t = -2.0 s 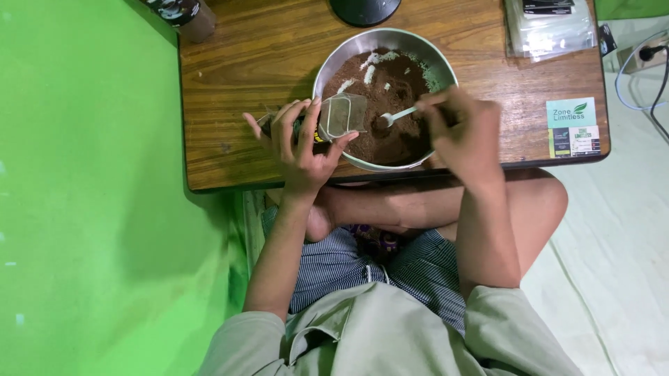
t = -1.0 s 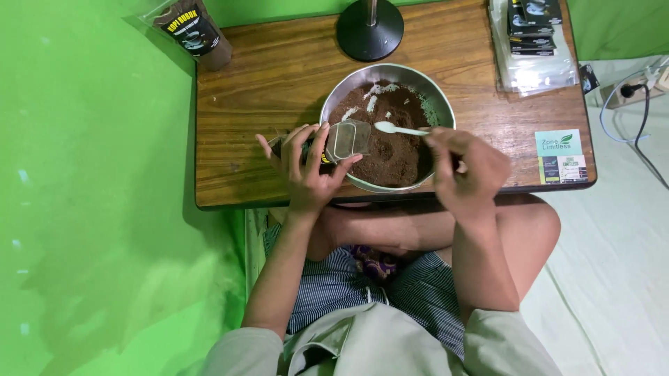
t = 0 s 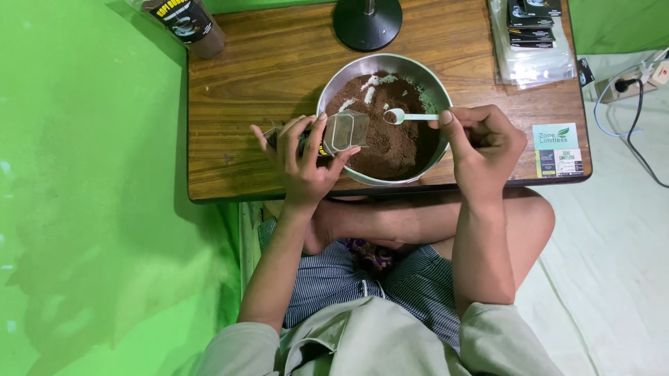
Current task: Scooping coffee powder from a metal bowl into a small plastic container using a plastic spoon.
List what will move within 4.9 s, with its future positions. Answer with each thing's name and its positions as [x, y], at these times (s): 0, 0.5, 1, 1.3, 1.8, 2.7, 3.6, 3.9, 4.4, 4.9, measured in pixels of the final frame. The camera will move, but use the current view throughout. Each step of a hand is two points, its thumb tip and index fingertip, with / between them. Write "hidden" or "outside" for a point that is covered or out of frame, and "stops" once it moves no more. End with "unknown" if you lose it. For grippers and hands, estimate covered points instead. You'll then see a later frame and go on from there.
white plastic spoon: [414, 117] [413, 118] [414, 127] [418, 120] [403, 124] [413, 120] [384, 134] [400, 128] [383, 127] [399, 130]
right hand: [444, 111]/[448, 111] [440, 119]/[437, 127] [433, 119]/[432, 118] [444, 109]/[448, 109] [431, 131]/[427, 137] [441, 112]/[446, 110] [408, 132]/[403, 134] [421, 123]/[417, 123] [408, 125]/[411, 124] [425, 130]/[418, 132]

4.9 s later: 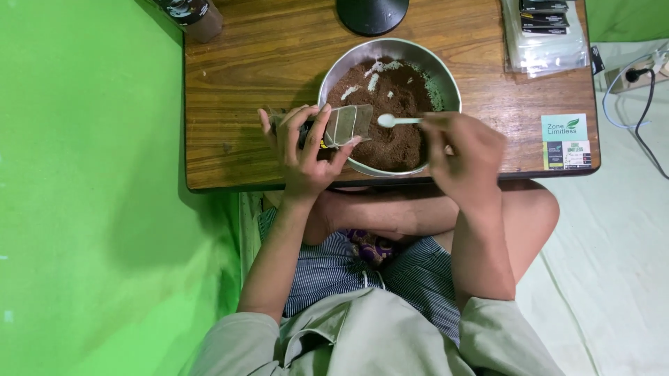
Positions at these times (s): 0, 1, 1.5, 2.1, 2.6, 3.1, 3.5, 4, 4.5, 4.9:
white plastic spoon: [405, 121] [358, 131] [399, 125] [415, 108] [351, 138] [352, 130] [356, 129] [425, 111] [426, 127] [406, 122]
clear plastic pouch with black label: [327, 127] [325, 128] [314, 135] [314, 136] [314, 136] [320, 129] [320, 129] [314, 112] [313, 107] [316, 113]
left hand: [360, 137]/[332, 105] [355, 141]/[327, 108] [343, 133]/[314, 121] [340, 124]/[317, 114] [340, 126]/[320, 112] [349, 132]/[320, 105] [342, 148]/[331, 89] [337, 130]/[329, 84] [340, 105]/[315, 64] [346, 147]/[313, 81]
right hand: [432, 120]/[424, 123] [394, 134]/[386, 141] [423, 126]/[414, 122] [443, 101]/[447, 101] [374, 142]/[376, 146] [383, 142]/[370, 139] [386, 139]/[375, 140] [449, 120]/[458, 127] [440, 129]/[448, 127] [426, 125]/[428, 121]

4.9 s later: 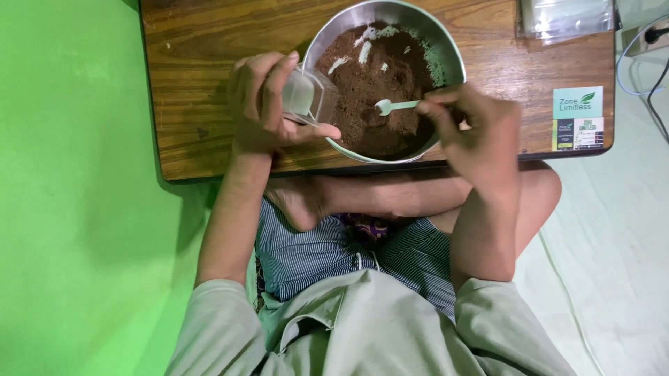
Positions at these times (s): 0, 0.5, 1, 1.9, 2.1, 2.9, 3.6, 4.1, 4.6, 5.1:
white plastic spoon: [401, 106] [362, 107] [402, 99] [360, 110] [344, 116] [402, 117] [339, 109] [384, 112] [408, 94] [358, 109]
clear plastic pouch with black label: [301, 95] [312, 100] [316, 101] [311, 106] [307, 104] [313, 103] [311, 100] [319, 98] [318, 98] [316, 104]
left hand: [335, 134]/[297, 58] [350, 130]/[311, 69] [355, 133]/[315, 69] [346, 136]/[313, 67] [344, 136]/[309, 64] [339, 128]/[308, 67] [341, 130]/[308, 66] [346, 129]/[314, 63] [344, 127]/[314, 66] [349, 137]/[314, 71]
right hand: [423, 109]/[426, 105] [395, 115]/[398, 113] [433, 102]/[424, 102] [395, 114]/[393, 119] [377, 122]/[385, 138] [425, 111]/[424, 106] [381, 112]/[361, 117] [422, 114]/[407, 116] [436, 92]/[437, 87] [401, 121]/[378, 125]

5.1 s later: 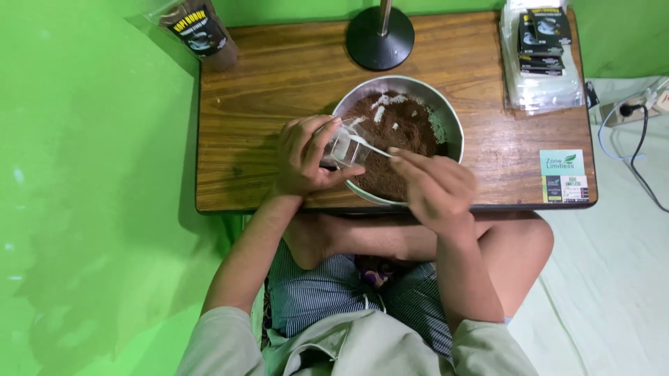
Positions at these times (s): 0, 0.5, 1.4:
white plastic spoon: [375, 149] [392, 157] [412, 142]
clear plastic pouch with black label: [339, 145] [283, 117] [336, 141]
left hand: [365, 174]/[339, 119] [306, 140]/[270, 91] [352, 158]/[330, 114]
right hand: [411, 161]/[392, 162] [420, 161]/[407, 160] [434, 147]/[443, 144]

